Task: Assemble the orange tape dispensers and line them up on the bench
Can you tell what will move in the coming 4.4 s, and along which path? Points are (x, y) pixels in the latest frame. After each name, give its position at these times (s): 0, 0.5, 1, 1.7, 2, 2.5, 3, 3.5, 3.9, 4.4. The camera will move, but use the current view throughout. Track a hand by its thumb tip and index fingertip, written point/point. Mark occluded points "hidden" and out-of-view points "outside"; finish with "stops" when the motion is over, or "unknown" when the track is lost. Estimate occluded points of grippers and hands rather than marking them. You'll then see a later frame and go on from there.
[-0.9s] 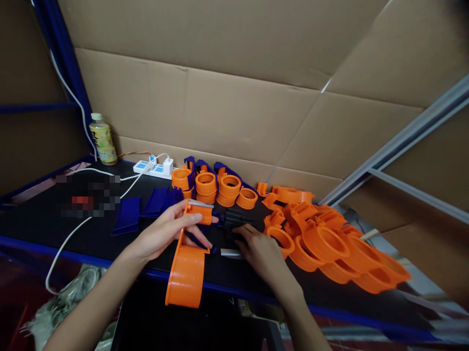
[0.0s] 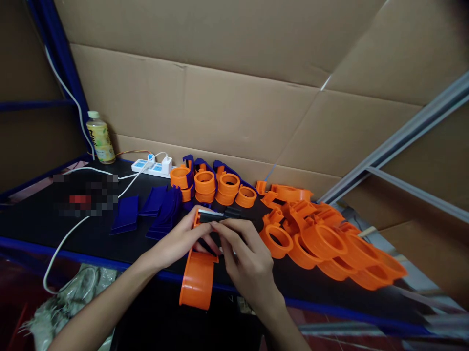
orange tape dispenser body: (199, 265) (188, 257) (176, 247) (176, 252) (186, 257) (187, 266) (185, 264) (184, 270) (191, 276) (186, 275)
serrated metal blade: (210, 212) (197, 201) (181, 189) (186, 194) (193, 199) (199, 203) (200, 203) (204, 208) stops
black plastic roller: (210, 219) (196, 208) (186, 196) (190, 201) (196, 206) (204, 209) (203, 210) (202, 214) (205, 217) (203, 218)
small blue end cap: hidden hidden hidden (213, 226) (219, 215) (218, 212) (215, 214) (215, 223) (216, 227) (215, 230)
left hand: (217, 221)/(216, 216) (205, 206)/(203, 207) (184, 189)/(198, 202) (191, 193)/(203, 203) (200, 201)/(206, 202) (203, 203)/(215, 212) (204, 203)/(215, 212) (209, 220)/(211, 215) (213, 223)/(211, 218) (210, 228)/(212, 214)
right hand: (225, 235)/(212, 222) (218, 245)/(200, 239) (212, 253)/(205, 242) (217, 234)/(208, 233) (225, 216)/(222, 213) (219, 222)/(218, 209) (217, 225)/(218, 205) (215, 233)/(218, 216) (220, 236)/(218, 220) (220, 233)/(217, 221)

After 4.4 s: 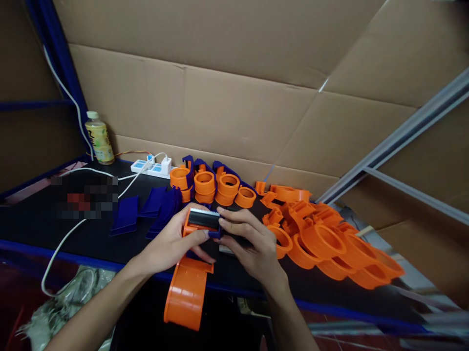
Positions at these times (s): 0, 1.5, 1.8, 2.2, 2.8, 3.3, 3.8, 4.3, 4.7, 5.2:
orange tape dispenser body: (188, 277) (187, 258) (165, 245) (147, 234) (146, 222) (170, 217) (180, 224) (184, 224) (184, 226) (189, 226)
serrated metal blade: (204, 212) (183, 191) (156, 180) (141, 173) hidden hidden hidden (165, 206) (168, 218) hidden
small blue end cap: (216, 231) (163, 206) (140, 194) (122, 187) (133, 176) (150, 183) (162, 192) (169, 231) (168, 246) (169, 205)
blue plastic cover plate: hidden hidden hidden (174, 200) (172, 189) (170, 189) (183, 198) (199, 229) (200, 238) (197, 211)
left hand: (211, 229)/(212, 215) (161, 193)/(200, 190) (134, 187)/(174, 180) (121, 181)/(157, 177) (136, 169)/(159, 173) (159, 177)/(159, 178) (174, 189)/(167, 185) (185, 233)/(177, 187) (189, 251)/(188, 198) (184, 203)/(179, 187)
right hand: (221, 234)/(219, 222) (198, 238)/(186, 243) (200, 230)/(196, 225) (167, 207)/(175, 199) (176, 193)/(179, 178) (186, 199)/(177, 187) (196, 208)/(187, 198) (198, 209)/(197, 199) (201, 218)/(204, 214) (208, 236)/(201, 206)

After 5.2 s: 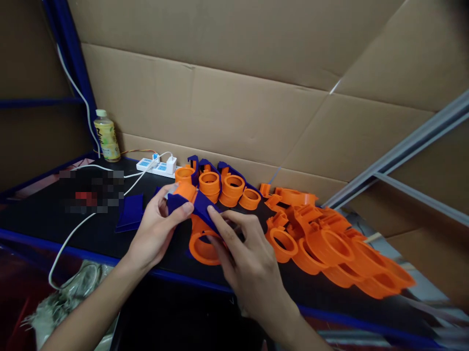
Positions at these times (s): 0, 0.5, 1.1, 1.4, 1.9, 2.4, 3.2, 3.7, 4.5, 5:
orange tape dispenser body: (199, 226) (270, 178) (254, 185) stops
orange tape dispenser body: (291, 196) (291, 196) (291, 196) (291, 196) hidden hidden (206, 244) (193, 250) stops
small blue end cap: (177, 204) (259, 154) hidden hidden hidden hidden hidden hidden hidden hidden
blue plastic cover plate: (207, 212) (282, 165) (255, 174) stops
left hand: (192, 203)/(187, 187) (200, 202)/(211, 192) (212, 217)/(226, 217) (214, 218)/(228, 220) (218, 221)/(231, 224) (218, 222)/(231, 225) (213, 209)/(221, 204) (203, 202)/(215, 208) (209, 208)/(218, 214) (211, 209)/(218, 213)
right hand: (215, 237)/(209, 207) (274, 171)/(276, 164) (254, 178)/(251, 171) (259, 176)/(258, 168) unknown

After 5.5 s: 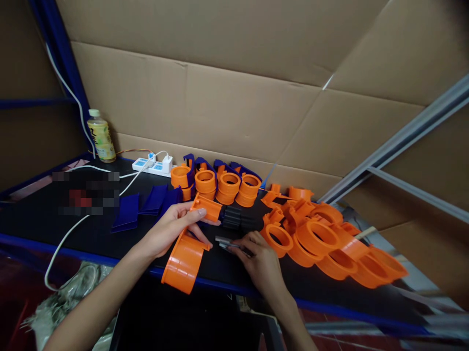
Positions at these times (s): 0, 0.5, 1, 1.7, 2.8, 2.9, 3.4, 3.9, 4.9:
orange tape dispenser body: (187, 251) (193, 260) (192, 265) (162, 239) (169, 245) (170, 245) (190, 255) (202, 260) (164, 230)
serrated metal blade: (229, 245) (242, 226) (214, 212) (183, 185) (192, 193) (192, 192) (207, 203) (211, 207) (167, 177)
black plastic roller: hidden hidden hidden hidden (232, 221) (232, 221) (226, 217) (209, 214) (171, 183)
left hand: (208, 209)/(217, 211) (217, 222)/(223, 221) (218, 226)/(223, 219) (181, 193)/(191, 191) (190, 201)/(197, 197) (190, 201)/(197, 198) (208, 214)/(212, 208) (218, 218)/(217, 211) (166, 177)/(185, 192)
right hand: (232, 243)/(231, 244) (244, 229)/(242, 223) (226, 227)/(218, 207) (196, 263)/(191, 256) (238, 222)/(232, 216) (238, 222)/(232, 217) (236, 225)/(233, 215) (223, 225)/(214, 211) (203, 224)/(196, 222)

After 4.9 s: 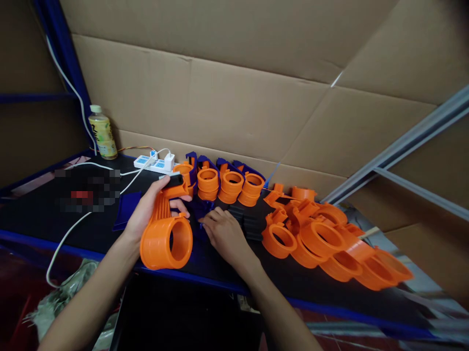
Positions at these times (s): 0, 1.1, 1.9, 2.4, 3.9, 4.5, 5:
orange tape dispenser body: (167, 229) (188, 262) (191, 269) (192, 256) (179, 227) (175, 231) (144, 215)
serrated metal blade: (170, 175) (204, 200) (208, 203) (201, 194) hidden hidden hidden
black plastic roller: (174, 181) (208, 208) (206, 209) (201, 202) hidden hidden hidden
small blue end cap: (205, 218) (216, 213) (218, 222) (217, 211) (153, 186) (151, 186) (102, 174)
left hand: (170, 175)/(188, 191) (207, 200)/(215, 214) (212, 219)/(216, 210) (190, 200)/(210, 195) (150, 173)/(180, 175) (147, 172)/(182, 177) (93, 157)/(143, 159)
right hand: (206, 223)/(199, 221) (217, 226)/(216, 202) (225, 232)/(220, 207) (228, 235)/(221, 205) (171, 210)/(165, 208) (174, 219)/(171, 221) (210, 186)/(214, 178)

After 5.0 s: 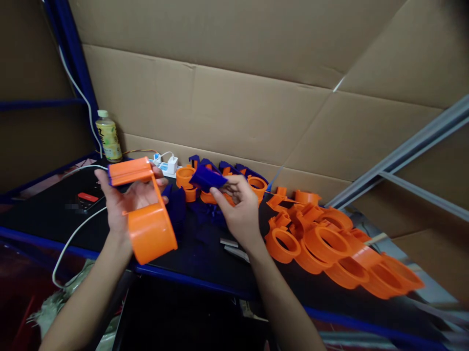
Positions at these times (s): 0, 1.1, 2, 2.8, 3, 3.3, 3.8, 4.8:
orange tape dispenser body: (148, 216) (187, 240) (202, 241) (206, 238) (205, 242) (206, 245) (207, 234) (276, 193)
serrated metal blade: hidden hidden hidden (190, 219) (189, 234) (191, 237) (193, 227) hidden
small blue end cap: (109, 176) (178, 196) (183, 198) (192, 247) (193, 267) (194, 270) (195, 254) hidden
blue plastic cover plate: (208, 178) (215, 208) (210, 214) (225, 246) (227, 254) (226, 257) (224, 246) (277, 180)
left hand: (101, 161)/(148, 162) (191, 194)/(196, 192) (195, 197)/(199, 191) (212, 256)/(205, 201) (215, 286)/(209, 212) (214, 293)/(216, 219) (214, 266)/(211, 207) (207, 212)/(222, 208)
right hand: (212, 189)/(216, 182) (222, 223)/(214, 195) (218, 227)/(212, 203) (225, 224)/(222, 214) (229, 230)/(224, 224) (229, 231)/(224, 228) (229, 230)/(224, 222) (279, 187)/(278, 185)

